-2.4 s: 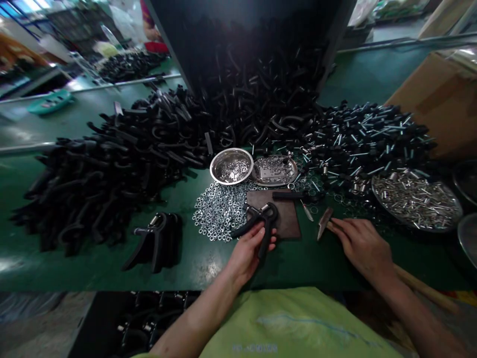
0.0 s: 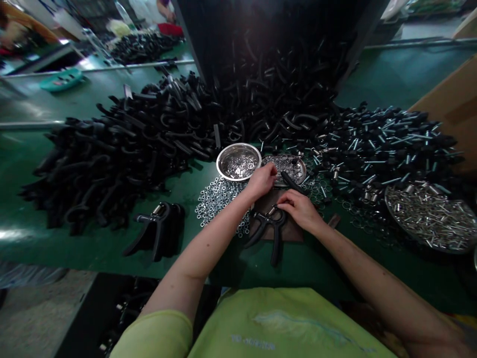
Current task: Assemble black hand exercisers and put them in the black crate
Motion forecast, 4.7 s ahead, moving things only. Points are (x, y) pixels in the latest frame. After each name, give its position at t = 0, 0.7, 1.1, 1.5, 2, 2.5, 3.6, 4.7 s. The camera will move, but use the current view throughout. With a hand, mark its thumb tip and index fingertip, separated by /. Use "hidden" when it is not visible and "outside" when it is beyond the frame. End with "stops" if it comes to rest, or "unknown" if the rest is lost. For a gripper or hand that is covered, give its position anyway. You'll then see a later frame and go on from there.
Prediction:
wooden-handled hammer: (335, 222) (335, 222) (335, 222) (335, 222) (335, 222) (335, 222) (347, 212) (317, 226)
left hand: (275, 178)/(276, 176) (272, 222)/(270, 222) stops
right hand: (279, 204)/(279, 206) (277, 205)/(276, 207) (277, 205)/(276, 207) (276, 204)/(276, 205) (276, 206)/(276, 206) (278, 208)/(274, 204) (326, 232)/(320, 206) (325, 235)/(315, 216)

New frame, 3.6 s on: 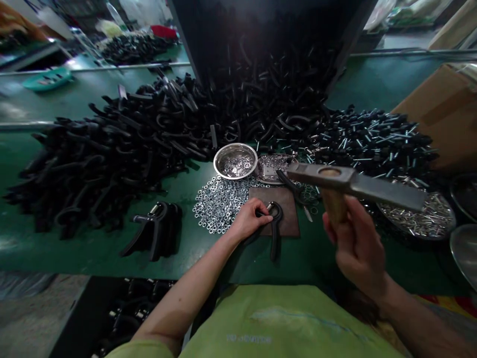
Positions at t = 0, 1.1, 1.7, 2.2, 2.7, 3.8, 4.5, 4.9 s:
black hand exerciser: (271, 225) (270, 227) (271, 227) (269, 227) (269, 226) (143, 223) stops
wooden-handled hammer: (337, 204) (311, 220) (310, 224) (325, 243) (292, 230) hidden (367, 242) (367, 242)
black hooked exerciser handle: (287, 181) (287, 181) (287, 181) (287, 181) (287, 181) (287, 181) (301, 181) (318, 189)
left hand: (271, 219)/(266, 217) (270, 219)/(266, 218) (271, 219)/(267, 218) (263, 233)/(259, 228) (261, 232)/(260, 231) (138, 226)/(131, 223) (271, 149)/(271, 149) (269, 146)/(271, 145)
right hand: (319, 223)/(313, 200) (319, 227)/(309, 211) (318, 234)/(307, 216) (319, 250)/(303, 229) (303, 241)/(287, 222) unknown

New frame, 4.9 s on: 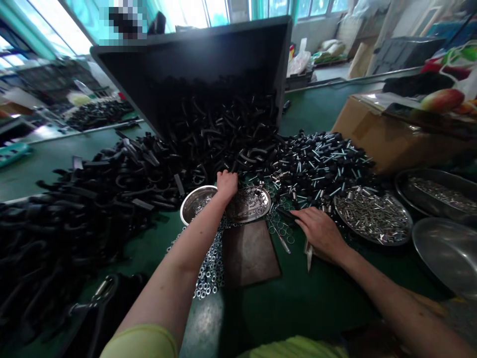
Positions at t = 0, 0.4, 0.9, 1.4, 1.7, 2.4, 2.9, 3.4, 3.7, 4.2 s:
black exerciser handle with slotted head: hidden (206, 166) (192, 260) (201, 273) (223, 284) (215, 290) (235, 287) (249, 288) (260, 291) (251, 289)
small steel spring: hidden hidden (284, 209) (258, 267) (249, 283) (243, 276) (252, 265) (256, 273) (265, 265) (254, 255)
left hand: (235, 181)/(237, 179) (215, 167)/(206, 163) (198, 264)/(200, 256) (215, 272)/(214, 265) (245, 286)/(242, 274) (238, 284)/(234, 281) (249, 280)/(248, 280) (269, 289)/(263, 285) (272, 293)/(266, 289) (249, 263)/(263, 274)
right hand: (300, 220)/(292, 212) (294, 195)/(293, 193) (281, 212)/(279, 204) (255, 275)/(254, 264) (247, 293)/(248, 282) (241, 280)/(245, 271) (248, 268)/(249, 259) (253, 275)/(250, 276) (270, 255)/(268, 250) (268, 260)/(267, 262)

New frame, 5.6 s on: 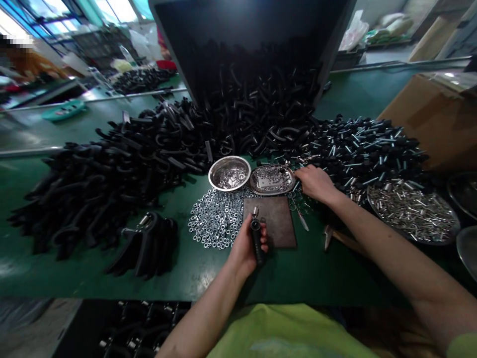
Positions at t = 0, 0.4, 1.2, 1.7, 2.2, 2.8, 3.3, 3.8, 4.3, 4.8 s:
black exerciser handle with slotted head: (256, 239) (259, 235) (257, 231) (253, 223) (262, 228) (262, 228) (261, 232) (264, 231) (251, 227) (259, 232)
small steel spring: (256, 212) (251, 211) (249, 208) (257, 205) (270, 215) hidden hidden (271, 214) (261, 205) (263, 208)
adjusting screw with black knob: hidden (279, 216) (266, 225) (261, 223) (266, 230) (266, 230) (267, 231) (267, 232) (269, 233) (271, 234)
small metal pin: hidden hidden hidden hidden hidden hidden hidden hidden (277, 199) (269, 218)
left hand: (252, 214)/(264, 227) (255, 213)/(260, 224) (256, 216)/(257, 222) (268, 228)/(249, 216) (272, 240)/(260, 220) (270, 240)/(259, 222) (267, 237)/(260, 225) (270, 240)/(265, 216) (244, 211)/(252, 213) (254, 217)/(262, 216)
right hand: (305, 181)/(296, 180) (281, 218)/(278, 215) (268, 227)/(264, 217) (260, 208)/(261, 219) unknown

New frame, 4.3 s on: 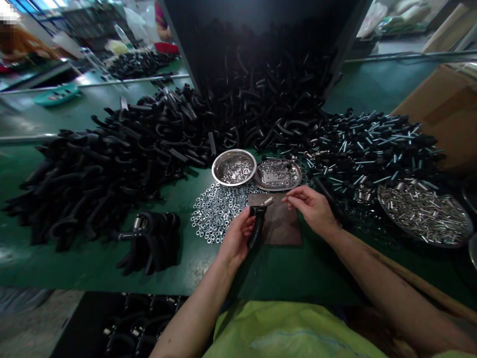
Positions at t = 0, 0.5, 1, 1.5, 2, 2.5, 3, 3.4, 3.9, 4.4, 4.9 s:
wooden-handled hammer: (384, 261) (384, 261) (384, 261) (358, 242) (358, 242) (360, 260) (443, 305) stops
black exerciser handle with slotted head: (257, 225) (266, 231) (274, 233) (273, 229) (274, 227) (271, 223) (324, 229) (337, 243) (330, 240) (289, 253) (283, 241)
black hooked exerciser handle: (326, 193) (326, 193) (326, 193) (326, 193) (326, 193) (326, 193) (326, 193) (329, 202) (294, 196) (272, 226) (258, 226)
small steel spring: (268, 202) (270, 206) (284, 216) (284, 216) (284, 213) (279, 210) (340, 211) (344, 211) (332, 205) (285, 216) (269, 213)
adjusting screw with black knob: (275, 231) (277, 232) (278, 234) (279, 231) (279, 230) (276, 224) (346, 231) (362, 234) (356, 228) (305, 235) (281, 228)
small metal pin: (285, 197) (277, 216) hidden hidden hidden hidden hidden hidden hidden hidden hidden
left hand: (251, 208)/(258, 210) (262, 215)/(269, 214) (284, 244)/(278, 218) (283, 243)/(274, 222) (283, 243)/(273, 221) (283, 236)/(269, 218) (326, 238)/(333, 225) (340, 205)/(345, 203) (316, 207)/(308, 191) (306, 248)/(286, 226) (283, 238)/(267, 210)
right hand: (288, 198)/(286, 197) (279, 216)/(280, 216) (297, 223)/(299, 221) (357, 245)/(352, 239) (329, 239)/(316, 220) (352, 258)/(347, 241) (341, 232)/(337, 220) (369, 235)/(362, 225) (360, 221)/(351, 220) (297, 228)/(293, 233) (291, 221)/(287, 225)

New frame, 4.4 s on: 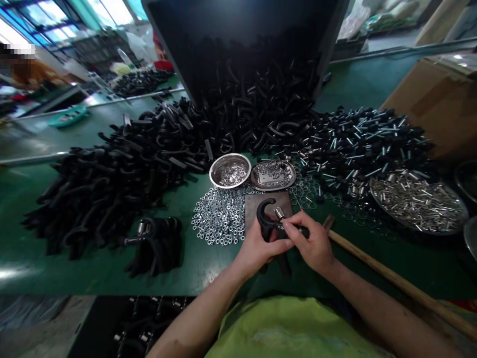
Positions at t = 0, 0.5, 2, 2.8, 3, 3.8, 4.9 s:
wooden-handled hammer: (365, 260) (365, 260) (365, 260) hidden hidden hidden (334, 222)
black exerciser handle with slotted head: (284, 249) (279, 238) (276, 244) (273, 236) stops
black hooked exerciser handle: (265, 223) (252, 224) (253, 240) (253, 232) stops
small steel spring: (279, 213) (264, 211) hidden (265, 211) stops
adjusting screw with black knob: (297, 230) (275, 225) hidden (276, 220) stops
left hand: (294, 240)/(277, 222) (274, 233)/(259, 208) (258, 220)/(260, 207) (229, 180)/(227, 177) (231, 182)/(230, 177) (236, 185)/(238, 179) (261, 221)/(260, 224)
right hand: (285, 222)/(283, 227) (282, 216)/(279, 220) (260, 214)/(265, 224) (234, 177)/(234, 176) (234, 177)/(234, 175) (261, 199)/(262, 201) (334, 227)/(329, 219)

